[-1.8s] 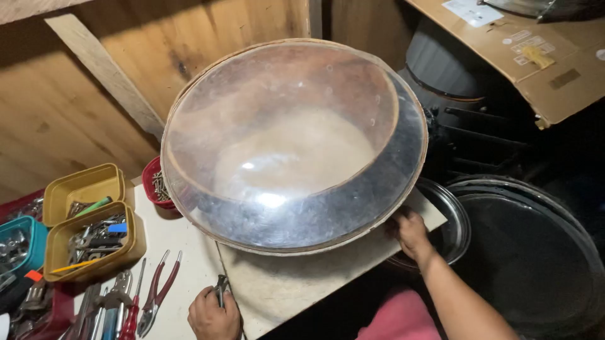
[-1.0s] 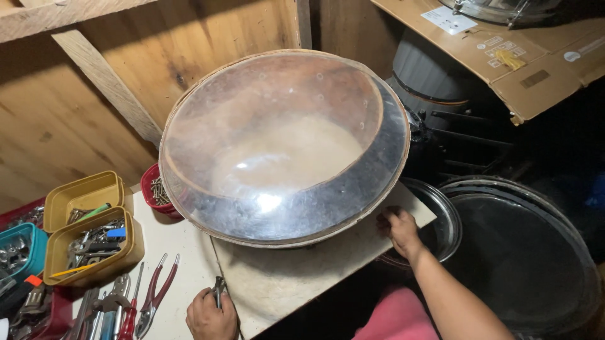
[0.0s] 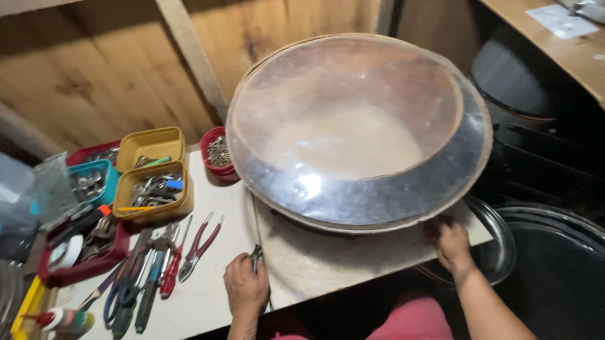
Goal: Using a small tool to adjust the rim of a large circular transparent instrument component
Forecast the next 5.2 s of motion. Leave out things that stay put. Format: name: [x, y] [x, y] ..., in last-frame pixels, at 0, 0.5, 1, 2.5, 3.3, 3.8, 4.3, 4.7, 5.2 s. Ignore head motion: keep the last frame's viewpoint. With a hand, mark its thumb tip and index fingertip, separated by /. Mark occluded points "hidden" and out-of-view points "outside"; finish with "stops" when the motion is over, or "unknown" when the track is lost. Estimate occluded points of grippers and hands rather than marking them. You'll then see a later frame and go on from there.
large round transparent drumhead: [359, 132] [359, 132] [359, 132] [359, 132] [359, 132] [371, 130] [386, 101] [383, 100] [381, 99]
small dark metal pliers: [256, 259] [257, 258] [256, 258] [255, 259] [248, 257] [258, 247] [269, 242] [272, 232] [274, 224]
left hand: [260, 263]/[253, 260] [261, 262]/[254, 261] [260, 262]/[254, 260] [258, 264]/[252, 261] [252, 259]/[249, 256] [267, 251]/[270, 250] [266, 258]/[279, 245] [269, 248]/[282, 236] [277, 232]/[269, 245]
right hand: [433, 218]/[429, 217] [431, 216]/[433, 215] [431, 217]/[431, 216] [432, 217]/[432, 217] [440, 219]/[434, 217] [468, 139]/[465, 145] [487, 143]/[488, 142] [496, 143]/[473, 140] [501, 145]/[477, 142]

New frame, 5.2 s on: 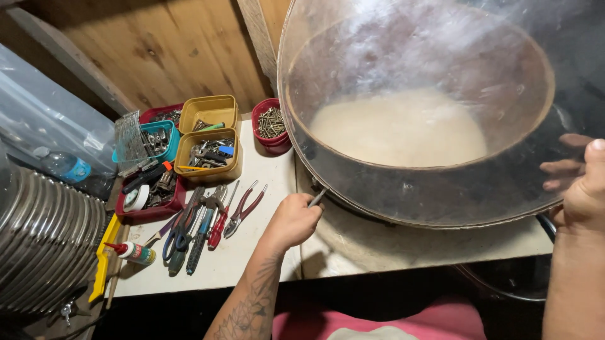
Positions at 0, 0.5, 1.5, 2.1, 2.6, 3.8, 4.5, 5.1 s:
small dark metal pliers: [317, 199] [312, 204] [320, 202] [318, 209] [325, 207] [329, 213] [326, 215] [334, 217]
left hand: [319, 207]/[310, 219] [311, 215]/[318, 216] [317, 212]/[311, 219] [314, 225]/[328, 214] [327, 215]/[326, 226] [331, 220]/[329, 232] [322, 229]/[335, 219] [332, 227]/[337, 235]
right hand: [598, 145]/[564, 139] [583, 147]/[572, 148] [597, 154]/[563, 148] [593, 158]/[561, 151] [597, 161]/[562, 151] [593, 160]/[560, 153] [587, 166]/[584, 168] [593, 167]/[587, 168]

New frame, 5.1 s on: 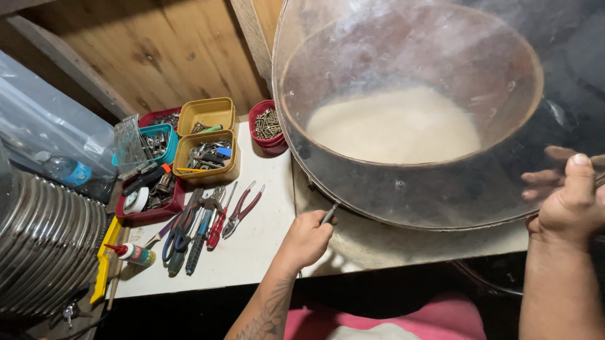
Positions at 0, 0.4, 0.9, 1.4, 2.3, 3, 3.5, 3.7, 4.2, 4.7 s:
left hand: [327, 225]/[332, 233] [323, 229]/[332, 230] [319, 235]/[333, 226] [329, 228]/[336, 232] [327, 227]/[320, 239] [324, 231]/[333, 236] [324, 229]/[316, 233] [325, 235]/[326, 237] [328, 237]/[341, 231] [332, 234]/[340, 238]
right hand: [580, 161]/[575, 162] [571, 164]/[571, 163] [573, 167]/[573, 166] [571, 169]/[570, 169] [569, 175]/[566, 174] [569, 173]/[564, 171] [566, 172]/[564, 172] [563, 173]/[564, 175] [571, 175]/[569, 172] [566, 176]/[564, 177]

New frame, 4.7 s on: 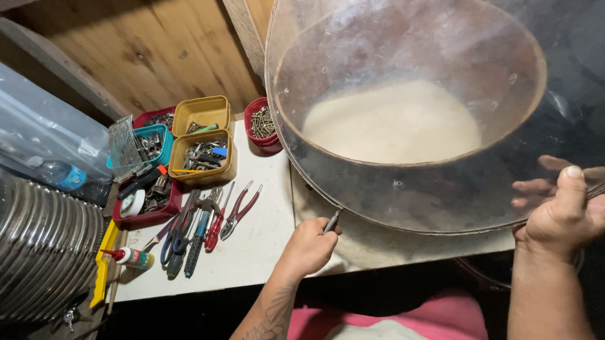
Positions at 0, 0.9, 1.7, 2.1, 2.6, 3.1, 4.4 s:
left hand: [329, 235]/[338, 239] [332, 231]/[323, 242] [326, 244]/[339, 235] [333, 238]/[345, 237] [331, 239]/[344, 238] [329, 244]/[339, 242] [337, 241]/[350, 239]

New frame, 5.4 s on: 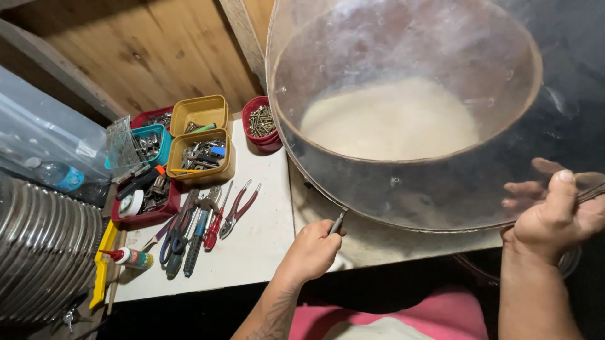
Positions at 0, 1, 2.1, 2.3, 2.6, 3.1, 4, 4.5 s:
large round transparent drumhead: [444, 78] [443, 77] hidden hidden [448, 66] [446, 70] [422, 88] [423, 83]
small dark metal pliers: [337, 223] [336, 223] [320, 215] [323, 212] [324, 211] [321, 214] [302, 213] [301, 211]
left hand: [333, 238]/[341, 242] [334, 236]/[340, 239] [317, 229]/[323, 233] [321, 225]/[328, 229] [324, 222]/[321, 232] [318, 225]/[313, 232] [296, 229]/[311, 224] [297, 229]/[310, 224]

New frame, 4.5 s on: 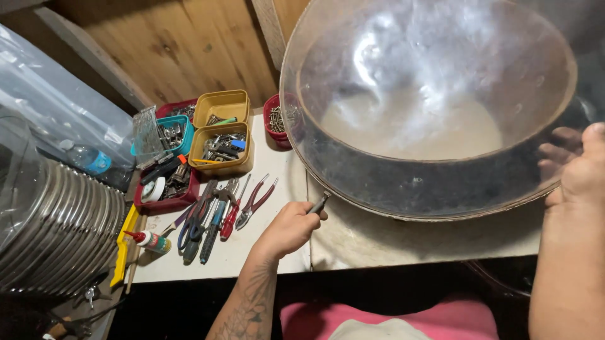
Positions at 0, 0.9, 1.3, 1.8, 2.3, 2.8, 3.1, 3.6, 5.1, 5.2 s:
small dark metal pliers: [319, 205] [327, 197] [324, 201] [320, 213] [329, 212] [333, 210] [335, 208] [330, 214] [339, 215] [337, 217]
left hand: [313, 222]/[326, 219] [320, 213]/[311, 212] [319, 212]/[312, 219] [317, 225]/[329, 222] [323, 225]/[333, 226] [330, 222]/[320, 227] [330, 220]/[320, 226] [327, 230]/[337, 227] [338, 224]/[328, 232] [338, 226]/[333, 233]
right hand: [599, 127]/[557, 132] outside/[562, 130] [604, 127]/[565, 130] [599, 125]/[561, 130] outside/[562, 133] outside/[561, 133] outside/[563, 132] [604, 127]/[567, 131] outside/[573, 136] outside/[573, 136]

